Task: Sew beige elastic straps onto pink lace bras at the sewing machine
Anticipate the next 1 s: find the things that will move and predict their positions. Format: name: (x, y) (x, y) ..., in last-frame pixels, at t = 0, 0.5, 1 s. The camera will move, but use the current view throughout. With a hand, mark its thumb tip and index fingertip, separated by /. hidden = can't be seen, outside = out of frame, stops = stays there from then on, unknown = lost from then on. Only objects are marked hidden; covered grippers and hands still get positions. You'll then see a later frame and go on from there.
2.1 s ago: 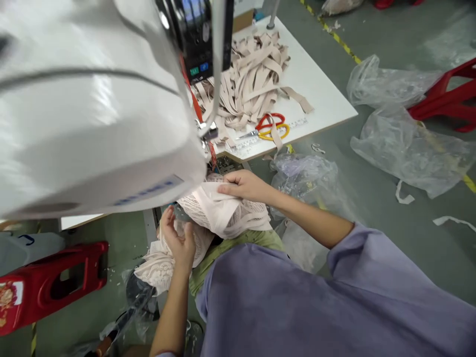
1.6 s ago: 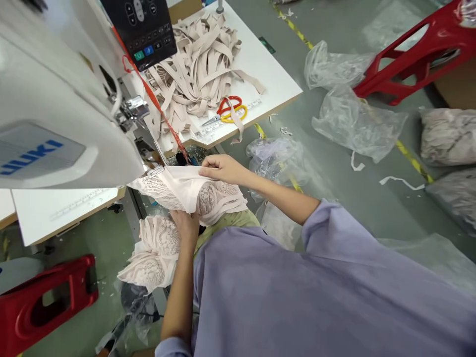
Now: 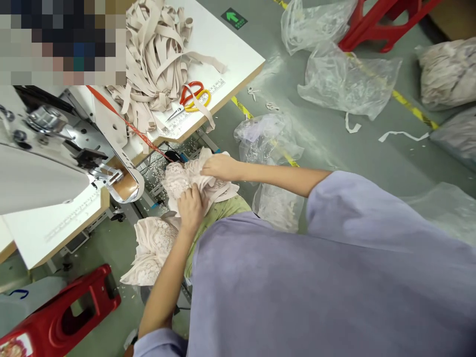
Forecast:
stack of pink lace bras: (197, 181) (200, 188) (186, 186)
left hand: (201, 197)/(193, 184) (188, 196)/(189, 191) (172, 181)/(173, 176)

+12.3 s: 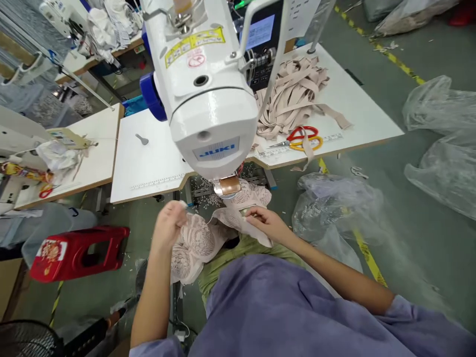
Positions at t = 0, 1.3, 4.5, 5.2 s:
pink lace bra with beige strap: (234, 220) (226, 214) hidden hidden
left hand: (181, 203)/(179, 211) (232, 213)/(235, 207) unknown
right hand: (246, 217)/(244, 217) (235, 211)/(236, 214) unknown

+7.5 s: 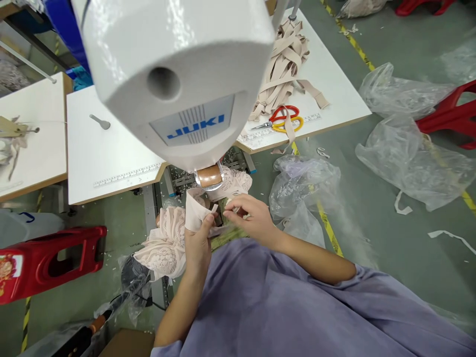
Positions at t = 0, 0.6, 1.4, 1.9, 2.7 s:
pink lace bra with beige strap: (199, 211) (198, 213) (207, 209) (206, 206) (210, 204)
left hand: (213, 214)/(210, 210) (216, 214)/(212, 203) (225, 214)/(224, 219) (225, 214)/(223, 205) (232, 215)/(226, 203)
right hand: (222, 211)/(222, 212) (220, 211)/(219, 212) (229, 216)/(229, 218) (237, 209)/(237, 204) (234, 217)/(231, 216)

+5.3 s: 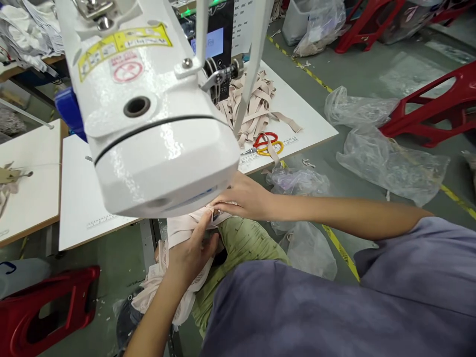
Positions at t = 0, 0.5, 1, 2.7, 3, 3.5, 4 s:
pink lace bra with beige strap: (187, 230) (191, 229) (189, 228) (192, 232) (192, 231) (198, 222) (240, 223)
right hand: (214, 205)/(209, 204) (218, 206)/(211, 207) (223, 204)/(213, 211) (200, 181)/(190, 173) (199, 180)/(195, 177) (203, 178)/(198, 169) (247, 220)/(248, 229)

